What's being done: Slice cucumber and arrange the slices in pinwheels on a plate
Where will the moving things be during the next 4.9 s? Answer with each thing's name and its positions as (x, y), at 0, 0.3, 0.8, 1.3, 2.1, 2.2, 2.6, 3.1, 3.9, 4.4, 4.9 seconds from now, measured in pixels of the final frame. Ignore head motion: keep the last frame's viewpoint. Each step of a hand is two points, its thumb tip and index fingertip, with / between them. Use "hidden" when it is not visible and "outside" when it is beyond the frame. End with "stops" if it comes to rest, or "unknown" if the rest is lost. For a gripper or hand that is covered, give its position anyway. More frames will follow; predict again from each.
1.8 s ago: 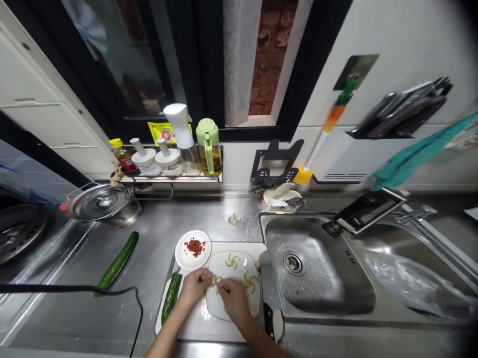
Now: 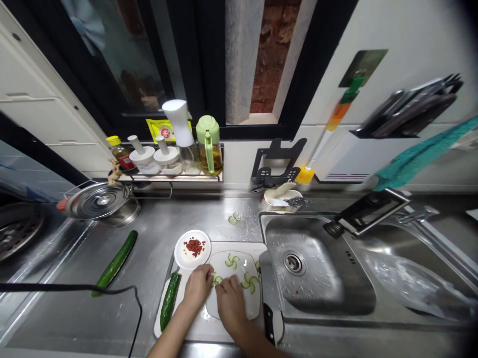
left hand: (208, 277)/(212, 276) (208, 275)/(212, 277) (206, 277)/(208, 281) (192, 272)/(196, 273) (191, 256)/(193, 260) (191, 257)/(194, 259) (192, 255)/(194, 259) (200, 273)/(203, 279) (213, 281)/(214, 292) (212, 281)/(213, 287) (213, 282)/(215, 288)
right hand: (219, 290)/(216, 290) (219, 291)/(216, 291) (239, 293)/(233, 296) (261, 299)/(254, 299) (260, 300)/(253, 300) (259, 300)/(253, 301) (259, 300)/(253, 302) (256, 298)/(250, 298) (225, 288)/(215, 282) stops

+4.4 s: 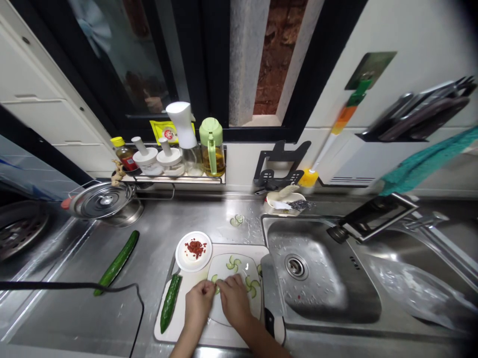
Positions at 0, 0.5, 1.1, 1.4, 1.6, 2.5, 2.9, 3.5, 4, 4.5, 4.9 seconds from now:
left hand: (213, 284)/(214, 290) (214, 285)/(216, 291) (214, 284)/(216, 287) (214, 284)/(216, 285) (214, 283)/(216, 286) (214, 285)/(216, 286) (214, 285)/(214, 287) (190, 262)/(193, 261) (192, 258)/(195, 257) (195, 259)/(198, 259) (225, 261)/(229, 263)
right hand: (225, 290)/(217, 288) (226, 290)/(217, 288) (225, 289)/(216, 287) (225, 289)/(216, 286) (225, 288)/(216, 286) (223, 288)/(216, 286) (225, 289)/(216, 286) (229, 290)/(220, 284) (238, 294)/(230, 288) (244, 291)/(236, 286) (245, 281)/(237, 275)

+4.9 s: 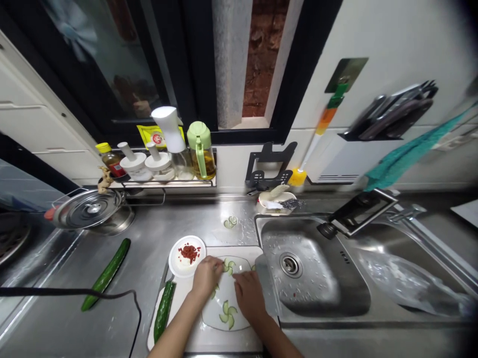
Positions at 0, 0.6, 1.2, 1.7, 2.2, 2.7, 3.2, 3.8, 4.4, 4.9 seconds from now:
left hand: (219, 264)/(224, 266) (225, 268)/(229, 271) (225, 267)/(228, 272) (223, 267)/(226, 273) (202, 268)/(206, 269) (188, 265)/(190, 267) (188, 265)/(189, 269) (186, 267)/(188, 272) (235, 289)/(239, 295) (244, 290)/(246, 297)
right hand: (240, 283)/(232, 278) (237, 278)/(229, 270) (236, 277)/(229, 270) (237, 278)/(229, 270) (239, 283)/(231, 278) (240, 293)/(232, 289) (245, 298)/(237, 293) (248, 301)/(240, 296) (261, 304)/(252, 298) (259, 301)/(249, 294)

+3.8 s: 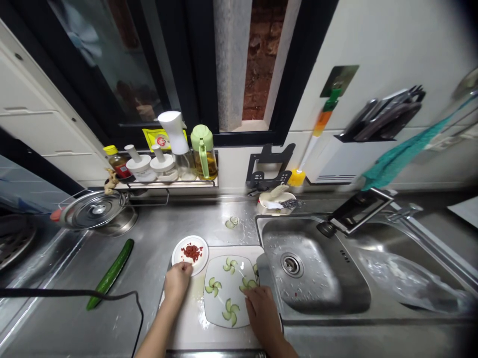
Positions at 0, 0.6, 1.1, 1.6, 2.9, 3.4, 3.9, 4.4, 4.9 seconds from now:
left hand: (189, 266)/(191, 271) (237, 287)/(241, 292) (246, 288)/(248, 295) (245, 289)/(248, 297) (229, 286)/(233, 289) (190, 262)/(193, 263) (191, 260)/(193, 264) (207, 286)/(211, 286) (225, 312)/(231, 315)
right hand: (250, 298)/(242, 294) (262, 301)/(254, 295) (260, 298)/(251, 292) (257, 295)/(249, 290) (261, 294)/(253, 287) (257, 293)/(249, 287) (258, 294)/(249, 287) (251, 303)/(243, 298) (243, 316)/(232, 310)

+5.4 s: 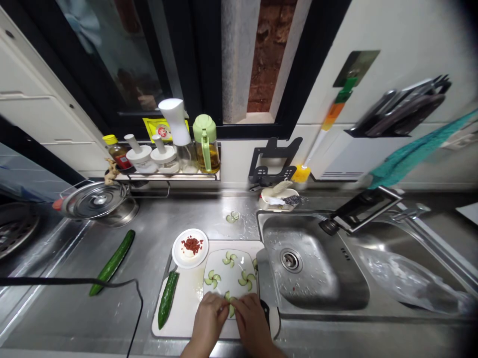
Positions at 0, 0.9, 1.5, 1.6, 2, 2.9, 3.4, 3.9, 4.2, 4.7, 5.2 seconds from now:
left hand: (225, 303)/(230, 307) (225, 304)/(230, 308) (226, 304)/(230, 308) (227, 304)/(230, 308) (226, 307)/(227, 310) (226, 304)/(232, 304) (226, 302)/(229, 310) (226, 302)/(230, 307) (226, 302)/(229, 309) (226, 303)/(229, 308) (219, 299)/(219, 298)
right hand: (241, 310)/(229, 303) (240, 311)/(229, 304) (238, 309)/(229, 303) (238, 308)/(229, 303) (237, 305)/(233, 311) (236, 302)/(233, 308) (237, 302)/(234, 306) (237, 306)/(231, 307) (238, 307)/(232, 308) (238, 307)/(232, 308) (249, 301)/(242, 299)

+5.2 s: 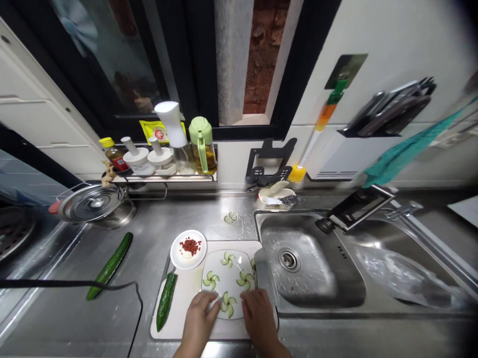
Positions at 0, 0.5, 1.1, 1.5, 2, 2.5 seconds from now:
left hand: (217, 299)/(218, 299) (205, 296)/(200, 288) (207, 296)/(205, 287) (206, 294)/(202, 285) (200, 293)/(196, 282) (199, 293)/(197, 283)
right hand: (247, 301)/(240, 298) (259, 296)/(255, 284) (258, 291)/(254, 285) (256, 288)/(251, 282) (252, 283)/(249, 280) (244, 285)/(248, 277)

